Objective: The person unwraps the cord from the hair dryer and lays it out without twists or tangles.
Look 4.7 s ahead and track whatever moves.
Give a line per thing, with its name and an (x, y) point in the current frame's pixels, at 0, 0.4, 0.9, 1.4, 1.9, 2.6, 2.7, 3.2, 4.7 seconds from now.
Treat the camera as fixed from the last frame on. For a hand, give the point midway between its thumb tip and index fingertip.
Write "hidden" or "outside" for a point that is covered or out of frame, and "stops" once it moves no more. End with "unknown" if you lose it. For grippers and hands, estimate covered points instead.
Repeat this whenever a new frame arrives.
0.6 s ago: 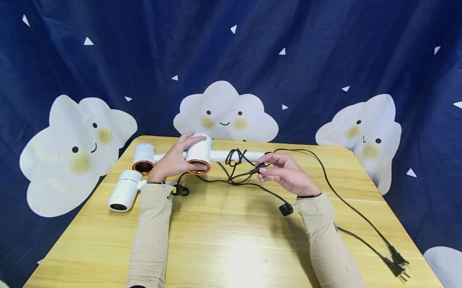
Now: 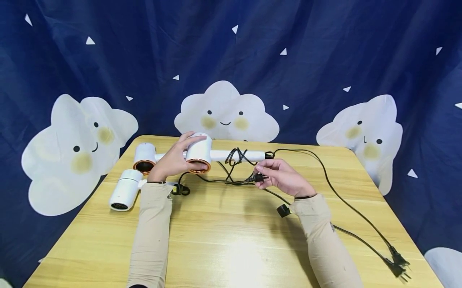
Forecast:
right hand: (255, 172) (250, 180) (252, 183) (260, 174) (273, 162) (284, 149) (285, 148) (282, 150) (264, 182)

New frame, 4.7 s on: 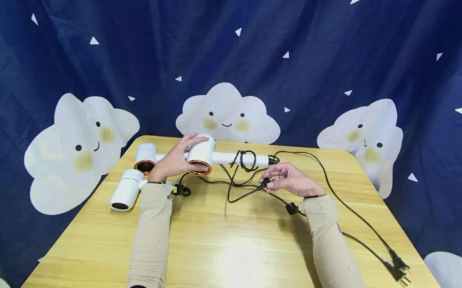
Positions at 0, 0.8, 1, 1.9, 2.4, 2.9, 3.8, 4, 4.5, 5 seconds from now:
right hand: (266, 184) (269, 173) (273, 171) (289, 149) (294, 143) (287, 148) (276, 170) (277, 170) (280, 164) (285, 159)

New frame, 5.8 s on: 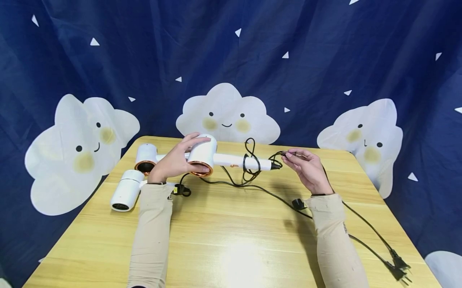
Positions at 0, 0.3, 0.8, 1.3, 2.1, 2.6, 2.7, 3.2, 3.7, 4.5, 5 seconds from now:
right hand: (287, 153) (288, 151) (291, 147) (281, 162) (252, 189) (263, 170) (266, 167) (276, 155) (281, 149) (270, 164) (265, 192)

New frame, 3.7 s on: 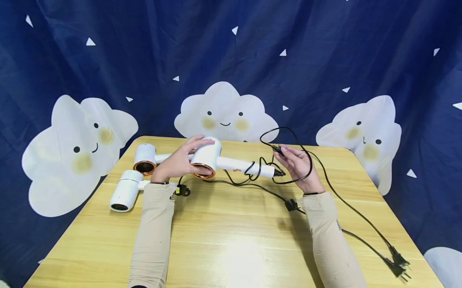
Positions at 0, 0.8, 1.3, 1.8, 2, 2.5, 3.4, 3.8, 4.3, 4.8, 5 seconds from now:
white hair dryer with copper ring and black cord: (217, 161) (212, 158) (207, 151) (208, 149) (208, 149) (212, 156) (217, 166) (217, 165) (215, 161) (213, 150) (211, 150)
left hand: (210, 158) (206, 155) (200, 149) (199, 147) (200, 147) (205, 154) (213, 163) (212, 162) (211, 158) (207, 150) (205, 149)
right hand: (280, 147) (268, 163) (263, 191) (267, 174) (271, 168) (278, 153) (294, 139) (299, 142) (299, 185) (264, 197) (256, 194)

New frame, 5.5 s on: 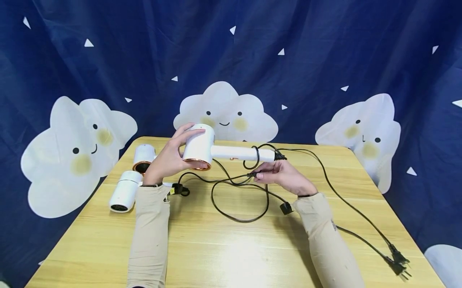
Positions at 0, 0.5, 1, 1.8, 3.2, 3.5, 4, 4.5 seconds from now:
white hair dryer with copper ring and black cord: (210, 150) (211, 157) (207, 159) (193, 142) (204, 149) (205, 156) (197, 154) hidden
left hand: (202, 149) (203, 155) (200, 156) (184, 142) (195, 147) (196, 153) (189, 152) unknown
right hand: (255, 176) (263, 157) (277, 146) (292, 143) (260, 157) (268, 151) (286, 143) unknown

